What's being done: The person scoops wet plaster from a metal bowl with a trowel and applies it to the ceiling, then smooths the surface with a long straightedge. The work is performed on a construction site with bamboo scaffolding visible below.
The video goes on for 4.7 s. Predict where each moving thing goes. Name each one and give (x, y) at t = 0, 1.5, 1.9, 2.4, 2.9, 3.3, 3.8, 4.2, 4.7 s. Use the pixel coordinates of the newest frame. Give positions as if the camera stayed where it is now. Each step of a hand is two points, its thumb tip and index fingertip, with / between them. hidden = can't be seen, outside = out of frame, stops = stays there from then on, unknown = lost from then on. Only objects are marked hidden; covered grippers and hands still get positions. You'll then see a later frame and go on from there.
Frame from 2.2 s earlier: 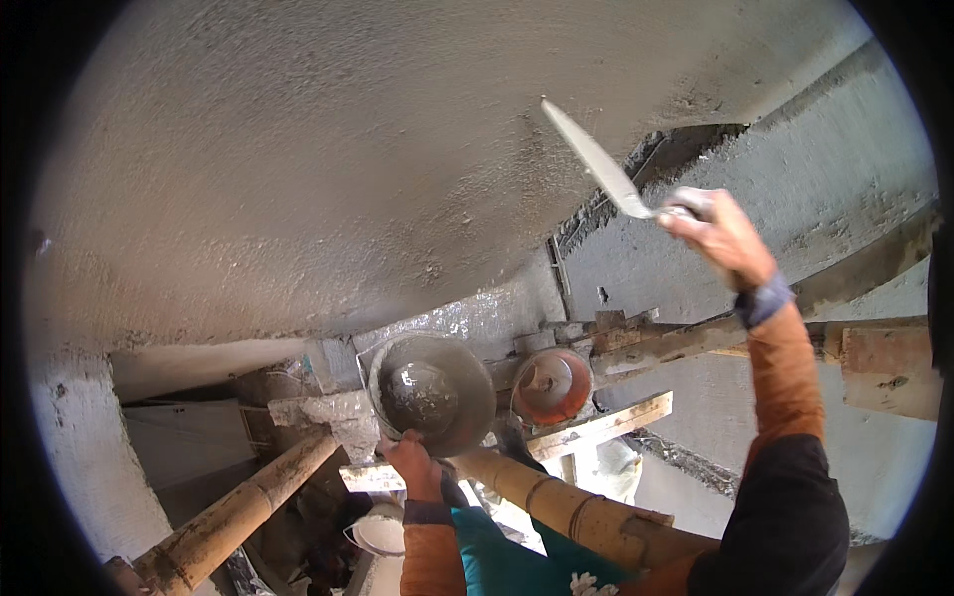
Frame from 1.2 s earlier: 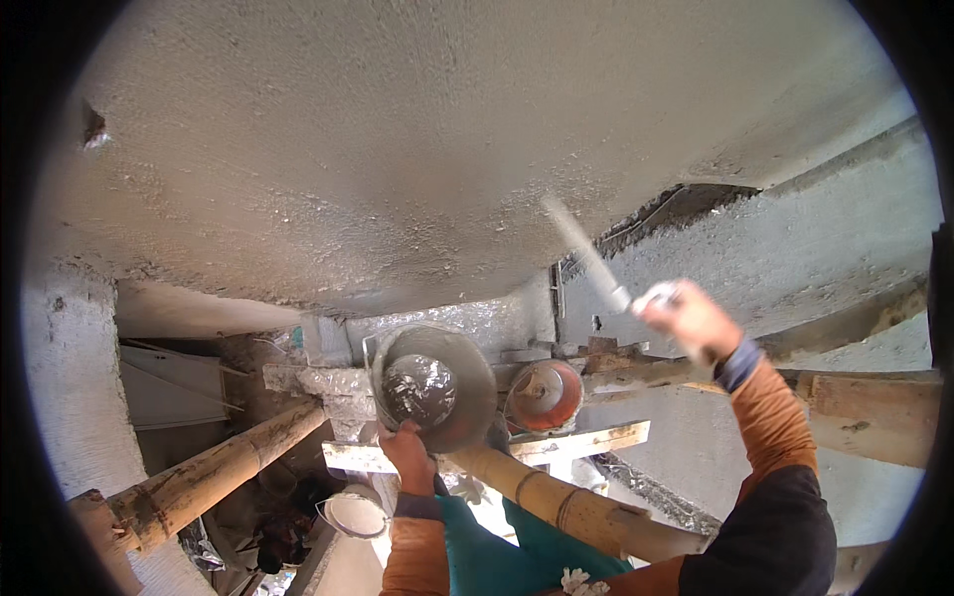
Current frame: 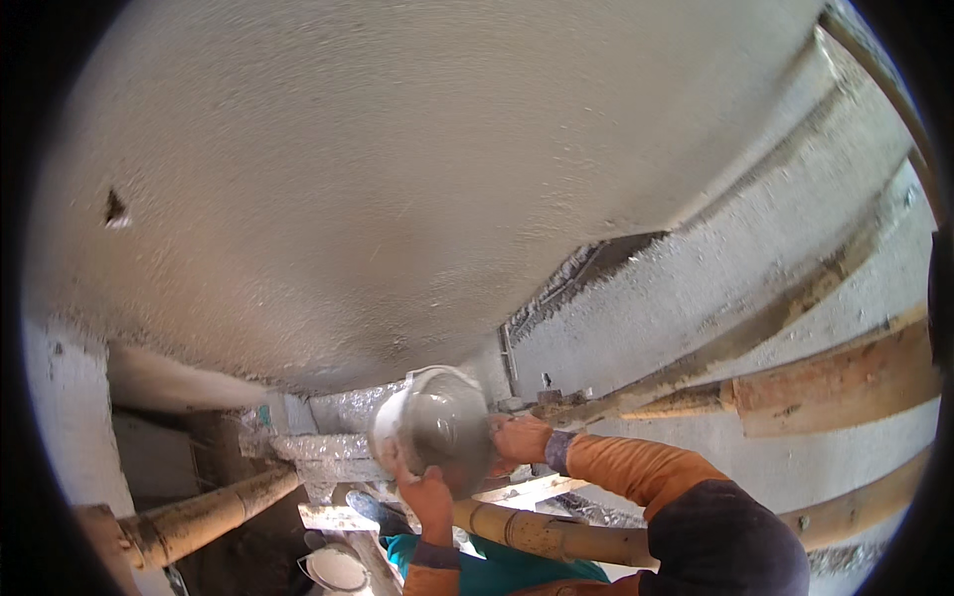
gray plaster bucket: (434, 432) (386, 475) (364, 476) (346, 486) (336, 466) (338, 489) (351, 468) (329, 502) (346, 469)
pointed steel trowel: (470, 432) (454, 442) (510, 424) (429, 438) (400, 444) (492, 286) (416, 444) (430, 328) (408, 459)
left hand: (428, 471)/(388, 441) (394, 510)/(351, 486) (364, 517)/(330, 495) (347, 502)/(315, 473) (333, 487)/(301, 443) (329, 526)/(308, 503) (366, 505)/(323, 470) (330, 538)/(306, 519) (368, 508)/(330, 478)
right hand: (502, 459)/(510, 445) (503, 450)/(502, 433) (512, 415)/(511, 405) (503, 445)/(489, 427) (444, 453)/(439, 438) (539, 300)/(546, 296) (442, 449)/(440, 432) (470, 343)/(480, 341) (432, 464)/(431, 449)

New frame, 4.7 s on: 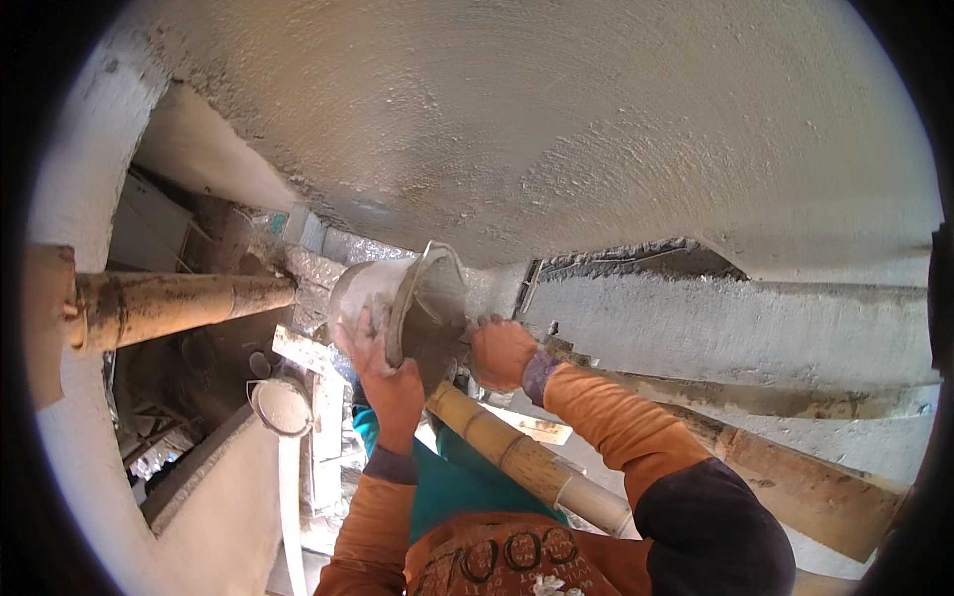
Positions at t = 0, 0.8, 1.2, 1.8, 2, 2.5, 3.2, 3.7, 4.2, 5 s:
gray plaster bucket: (402, 313) (395, 323) (348, 324) (393, 323) (371, 343) (348, 351) (311, 349) (343, 318) (323, 340) (322, 328)
pointed steel trowel: (455, 334) (484, 315) (463, 351) (460, 338) (424, 362) (499, 283) (537, 159) (404, 331) (575, 199) (566, 228)
left hand: (401, 366)/(380, 315) (398, 372)/(369, 324) (325, 382)/(299, 335) (394, 386)/(358, 329) (342, 402)/(311, 360) (338, 399)/(307, 368) (290, 391)/(274, 364) (348, 377)/(314, 325) (304, 387)/(283, 358) (299, 361)/(287, 336)
right hand: (478, 351)/(483, 335) (523, 358)/(524, 335) (511, 371)/(506, 363) (486, 368)/(495, 361) (473, 388)/(471, 375) (562, 321)/(568, 314) (577, 203)/(576, 197) (433, 360)/(438, 339) (585, 211)/(580, 212) (585, 256)/(581, 261)

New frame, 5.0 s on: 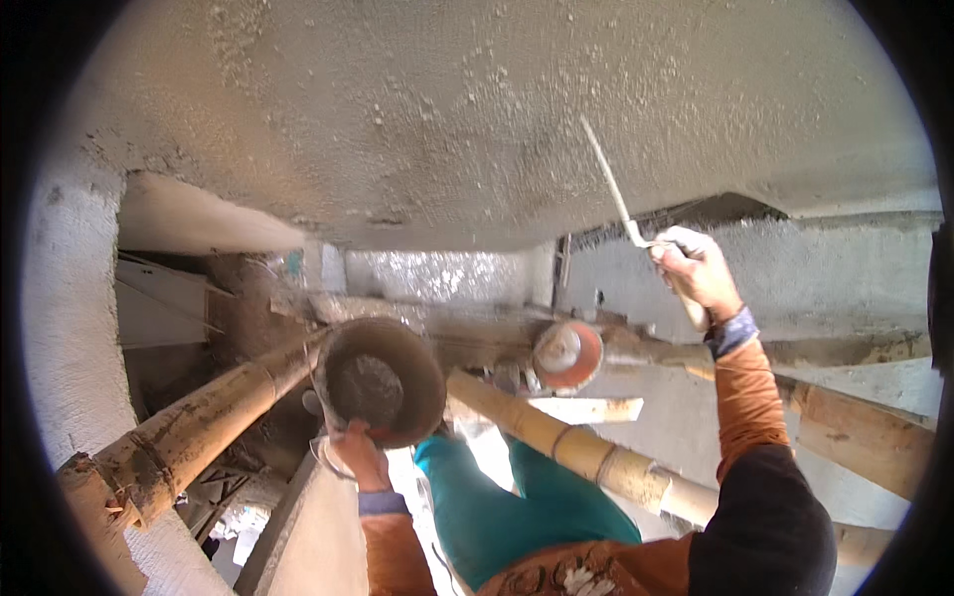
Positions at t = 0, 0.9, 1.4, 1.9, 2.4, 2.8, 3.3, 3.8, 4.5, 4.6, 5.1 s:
gray plaster bucket: (379, 381) (351, 381) (375, 351) (360, 384) (320, 387) (347, 390) (479, 345) (396, 302) (353, 317) (388, 320) (439, 293)
pointed steel trowel: (630, 223) (543, 215) (441, 365) (553, 265) (382, 382) (480, 265) (482, 358) (644, 307) (564, 277) (467, 367) (435, 361)
left hand: (364, 423)/(343, 399) (339, 429)/(321, 402) (391, 403)/(357, 362) (351, 428)/(334, 409) (314, 446)/(288, 415) (336, 439)/(301, 402) (445, 377)/(446, 328) (344, 315)/(348, 284) (310, 339)/(308, 306) (339, 339)/(337, 302) (382, 307)/(383, 282)
right hand: (658, 254)/(653, 259) (566, 243)/(561, 244) (461, 379)/(468, 369) (580, 295)/(578, 297) (435, 403)/(433, 384) (549, 341)/(547, 328) (472, 412)/(474, 402) (625, 385)/(603, 345) (558, 363)/(562, 348) (488, 414)/(482, 410) (462, 410)/(438, 411)

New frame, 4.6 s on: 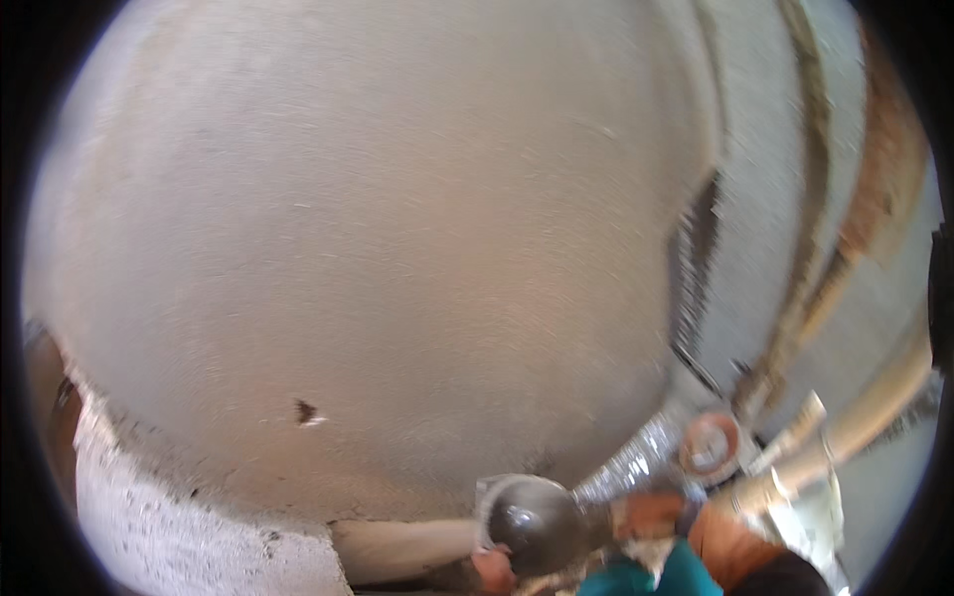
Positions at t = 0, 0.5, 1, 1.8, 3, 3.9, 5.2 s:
gray plaster bucket: (532, 524) (550, 497) (488, 552) (489, 563) (477, 563) (571, 567) (564, 566)
pointed steel trowel: (584, 519) (557, 524) (608, 266) (529, 557) (253, 220) (589, 559) (582, 553)
left hand: (507, 547)/(498, 531) (523, 520)/(518, 508) (459, 560)/(452, 550) (483, 578)/(464, 561) (469, 593)/(461, 581) outside (564, 593)/(569, 594)
right hand: (614, 534)/(618, 535) (589, 541)/(579, 550) (489, 388)/(511, 307) (543, 578)/(553, 565) (294, 334)/(302, 307) (629, 546)/(622, 533) (591, 485)/(596, 484)

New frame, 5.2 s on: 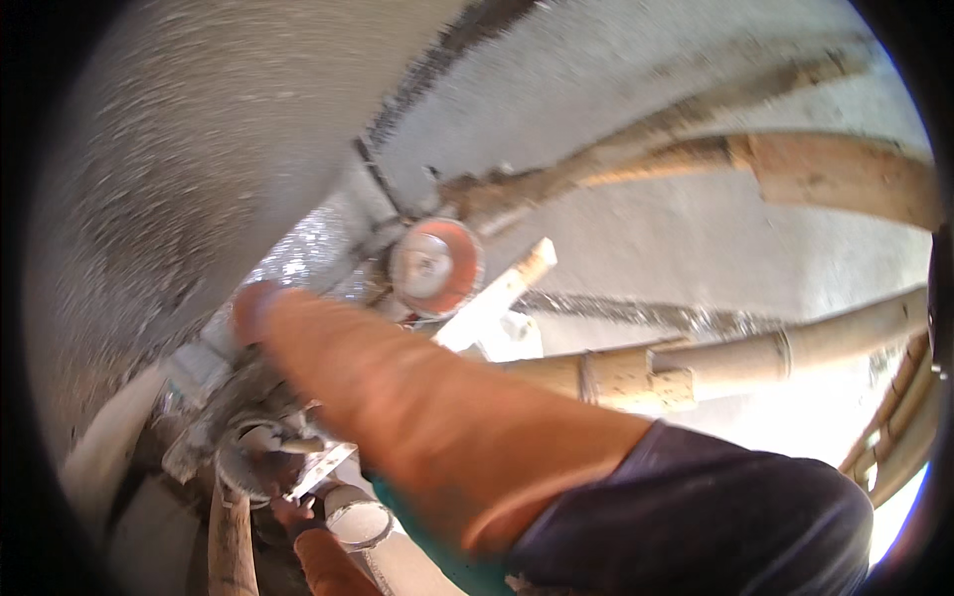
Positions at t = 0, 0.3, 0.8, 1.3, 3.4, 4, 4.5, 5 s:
gray plaster bucket: (259, 459) (256, 456) (263, 455) (263, 455) (294, 508) (288, 493) (286, 490) (281, 489)
long metal straightedge: (656, 131) (656, 131) (656, 131) (742, 123) (490, 187) (463, 217) (460, 181) (296, 258)
left hand: (273, 484)/(277, 479) (262, 487)/(264, 485) (274, 499)/(247, 488) (348, 577)/(325, 563) (310, 524)/(301, 523) (325, 525)/(314, 521) (314, 505)/(290, 501) (179, 422)/(207, 398)
right hand: (261, 323)/(267, 319) (225, 270)/(232, 273) (654, 187)/(654, 190) (740, 114)/(720, 116) (684, 103)/(689, 92) (681, 112)/(663, 108) (679, 99)/(654, 95) (503, 152)/(481, 149)

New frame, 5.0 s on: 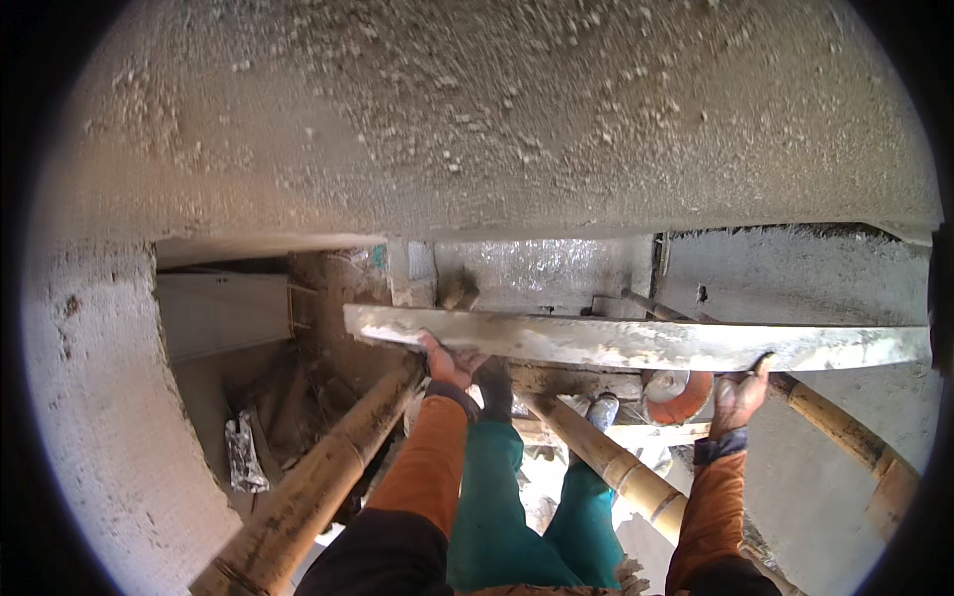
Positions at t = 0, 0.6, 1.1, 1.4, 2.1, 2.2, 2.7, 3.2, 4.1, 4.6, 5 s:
long metal straightedge: (641, 344) (647, 294) (597, 267) (574, 258) (583, 264) (582, 266) (569, 261) (562, 266) (589, 256) (603, 255) (629, 257)
left hand: (424, 333)/(452, 332) (332, 298)/(369, 291) (340, 292)/(362, 282) (360, 285)/(384, 283) (384, 274)/(405, 269) (379, 275)/(393, 270) (393, 275)/(395, 270) (393, 281)/(407, 278) (379, 272)/(395, 266) (361, 279)/(384, 271) (339, 281)/(367, 269)
right hand: (771, 356)/(761, 341) (685, 291)/(678, 283) (623, 261)/(617, 260) (599, 252)/(593, 253) (615, 255)/(613, 255) (614, 252)/(612, 253) (626, 254)/(623, 254) (645, 251)/(640, 248) (626, 248)/(620, 250) (641, 245)/(635, 249) (673, 246)/(664, 253)

